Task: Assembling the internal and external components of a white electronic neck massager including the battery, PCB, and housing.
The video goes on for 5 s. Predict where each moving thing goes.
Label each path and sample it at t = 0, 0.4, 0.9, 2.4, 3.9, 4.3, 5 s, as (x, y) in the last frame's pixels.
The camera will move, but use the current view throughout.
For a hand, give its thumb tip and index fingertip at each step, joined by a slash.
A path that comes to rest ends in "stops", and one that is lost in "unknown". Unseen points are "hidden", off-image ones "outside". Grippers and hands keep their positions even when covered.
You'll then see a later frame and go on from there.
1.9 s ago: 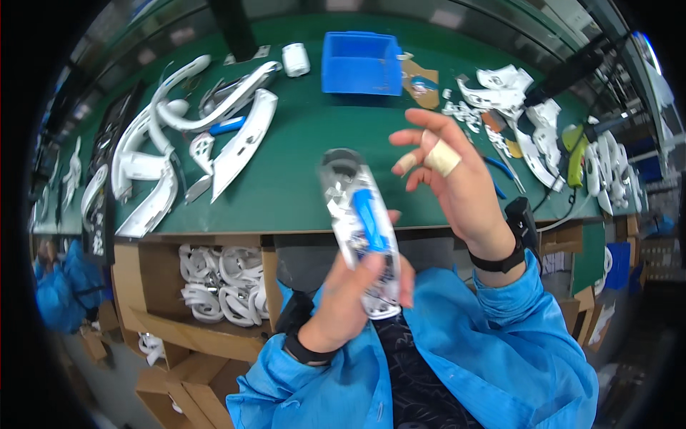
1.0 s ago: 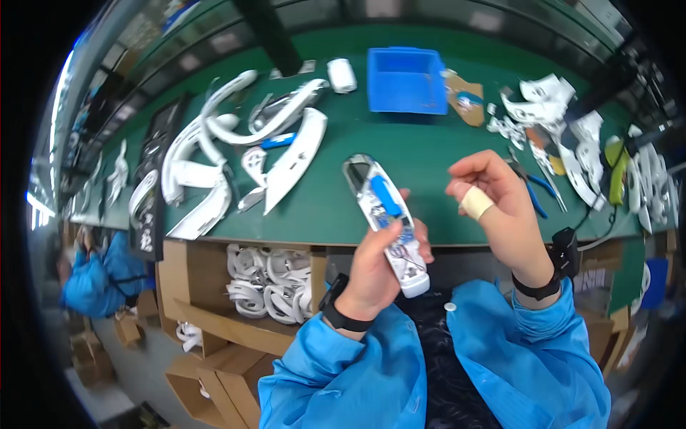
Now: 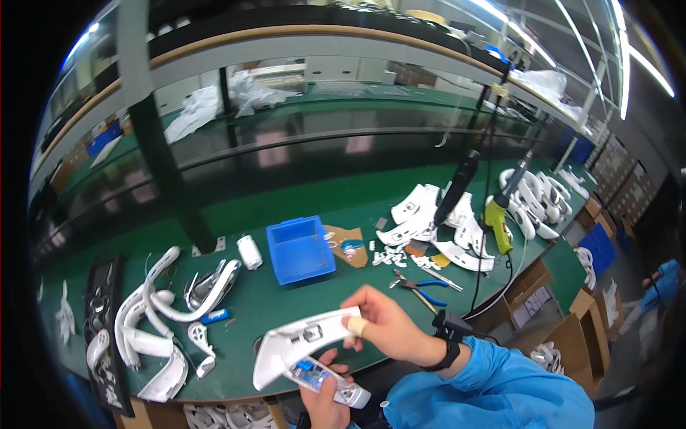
white U-shaped neck massager body: (315, 376) (288, 376) (303, 378) (309, 385) (311, 391) (322, 400) (334, 405)
curved white housing cover with slot: (303, 340) (332, 379) (352, 396) (328, 357) (319, 374) (331, 382) (336, 387)
left hand: (330, 375)/(322, 355) (337, 379)/(292, 362) (364, 391)/(314, 363) (300, 402)/(304, 357) (315, 395)/(309, 349) (321, 398)/(304, 358) (331, 403)/(309, 362)
right hand: (344, 322)/(342, 310) (376, 374)/(371, 361) (405, 370)/(392, 375) (383, 397)/(378, 354) (362, 352)/(352, 380) (376, 338)/(349, 384) (372, 339)/(356, 384)

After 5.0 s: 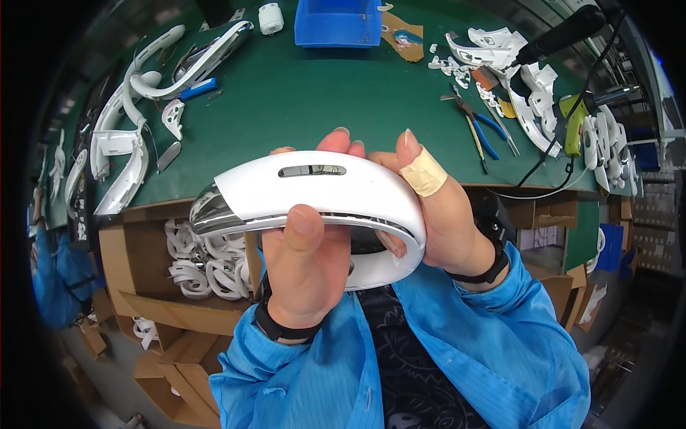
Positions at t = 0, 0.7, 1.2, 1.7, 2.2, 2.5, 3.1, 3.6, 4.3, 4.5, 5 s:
white U-shaped neck massager body: (305, 223) (292, 211) (288, 218) (286, 193) (272, 223) (282, 230) (304, 221) (318, 230) (274, 236) (250, 277) (264, 162)
curved white housing cover with slot: (322, 191) (305, 178) (307, 177) (315, 135) (296, 174) (311, 182) (321, 186) (329, 196) (304, 235) (274, 292) (247, 187)
left hand: (299, 211)/(296, 140) (287, 198)/(277, 137) (301, 220)/(272, 111) (286, 220)/(279, 121) (312, 229)/(275, 115) (332, 232)/(296, 120) (280, 204)/(305, 131) (293, 221)/(314, 147) (274, 286)/(303, 178) (268, 395)/(266, 228) (232, 181)/(213, 109)
right hand: (413, 127)/(354, 201) (388, 178)/(376, 153) (397, 214)/(408, 148) (430, 205)/(444, 145) (405, 235)/(437, 169) (443, 158)/(399, 173) (400, 160)/(367, 222) (409, 172)/(375, 227) (366, 279)/(390, 248) (367, 372)/(384, 282) (309, 304)/(367, 231)

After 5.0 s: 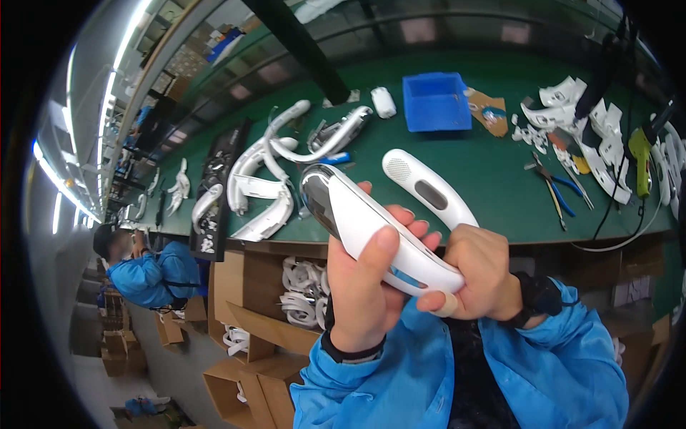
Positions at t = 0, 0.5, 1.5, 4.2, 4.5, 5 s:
white U-shaped neck massager body: (397, 225) (413, 241) (403, 237) (389, 266) (379, 270) (385, 271)
curved white housing cover with slot: (386, 238) (400, 245) (400, 259) (403, 247) (405, 253) (411, 256)
left hand: (384, 234)/(362, 189) (404, 235)/(388, 201) (385, 231)/(390, 207) (335, 233)/(360, 227) (362, 243)/(362, 234) (359, 249)/(367, 207)
right hand: (412, 311)/(457, 272) (425, 309)/(460, 280) (421, 309)/(445, 284) (447, 247)/(438, 255) (416, 289)/(432, 227) (416, 286)/(439, 236)

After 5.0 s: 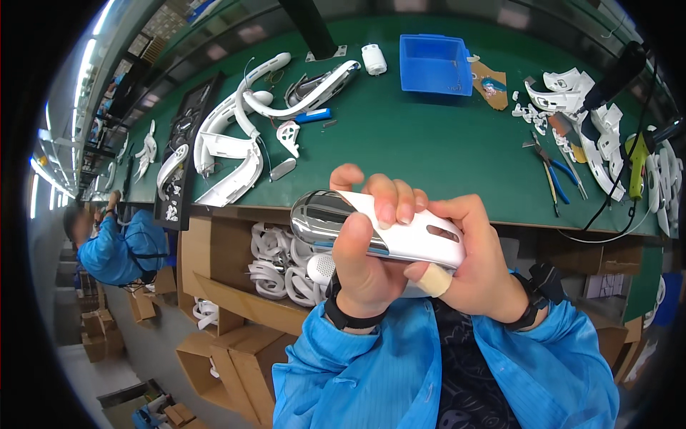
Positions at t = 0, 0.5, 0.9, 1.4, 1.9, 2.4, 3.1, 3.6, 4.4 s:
white U-shaped neck massager body: (373, 249) (377, 249) (377, 250) (398, 239) (381, 228) (401, 241) (349, 258) (360, 290) (380, 272)
curved white housing cover with slot: (405, 233) (409, 240) (414, 238) (430, 230) (403, 215) (424, 196) (379, 209) (355, 252) (399, 223)
left hand: (345, 222)/(355, 170) (357, 233)/(367, 213) (381, 233)/(381, 199) (425, 215)/(407, 198) (376, 193)/(373, 189) (388, 310)/(407, 167) (445, 256)/(412, 200) (381, 332)/(382, 243) (448, 280)/(406, 232)
right hand: (407, 267)/(435, 210) (411, 275)/(433, 216) (420, 272)/(445, 222) (433, 264)/(454, 209) (426, 253)/(435, 198) (483, 220)/(457, 168) (441, 215)/(409, 183) (413, 275)/(410, 228) (457, 258)/(448, 205)

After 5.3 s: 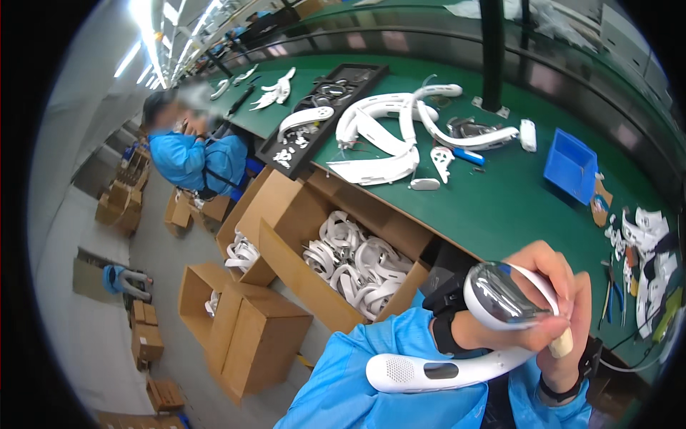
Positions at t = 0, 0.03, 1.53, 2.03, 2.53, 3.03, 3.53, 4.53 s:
white U-shaped neck massager body: (504, 316) (504, 311) (523, 281) (530, 264) (524, 264) (516, 274) (603, 209) (508, 247)
curved white housing cover with slot: (541, 287) (540, 281) (527, 265) (528, 245) (516, 252) (530, 249) (595, 167) (512, 256)
left hand: (564, 333)/(560, 290) (562, 329)/(559, 285) (524, 275)/(538, 257) (482, 227)/(517, 216) (531, 267)/(534, 242) (530, 296)/(549, 177) (518, 332)/(545, 299) (450, 210)/(474, 198)
right hand: (559, 319)/(558, 302) (558, 316)/(558, 299) (529, 308)/(553, 286) (523, 310)/(540, 270) (536, 289)/(552, 271) (570, 295)/(558, 281) (619, 258)/(605, 228) (529, 314)/(567, 264)

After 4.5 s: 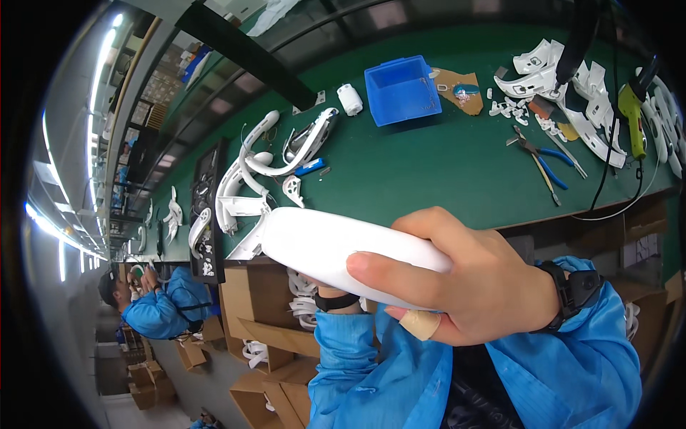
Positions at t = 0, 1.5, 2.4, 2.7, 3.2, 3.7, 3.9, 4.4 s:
white U-shaped neck massager body: (348, 252) (322, 287) (329, 278) (325, 285) (329, 282) (421, 151) (419, 151) (421, 239)
curved white housing cover with slot: (359, 255) (347, 299) (348, 288) (347, 296) (351, 294) (345, 236) (363, 242) (380, 220)
left hand: (297, 250)/(316, 217) (304, 249)/(315, 246) unknown
right hand: (399, 307)/(354, 271) (378, 338)/(355, 286) (389, 324)/(339, 314) (385, 338)/(354, 274) (386, 336)/(361, 270) (477, 207)/(475, 146) (484, 190)/(477, 162) (455, 238)/(440, 251)

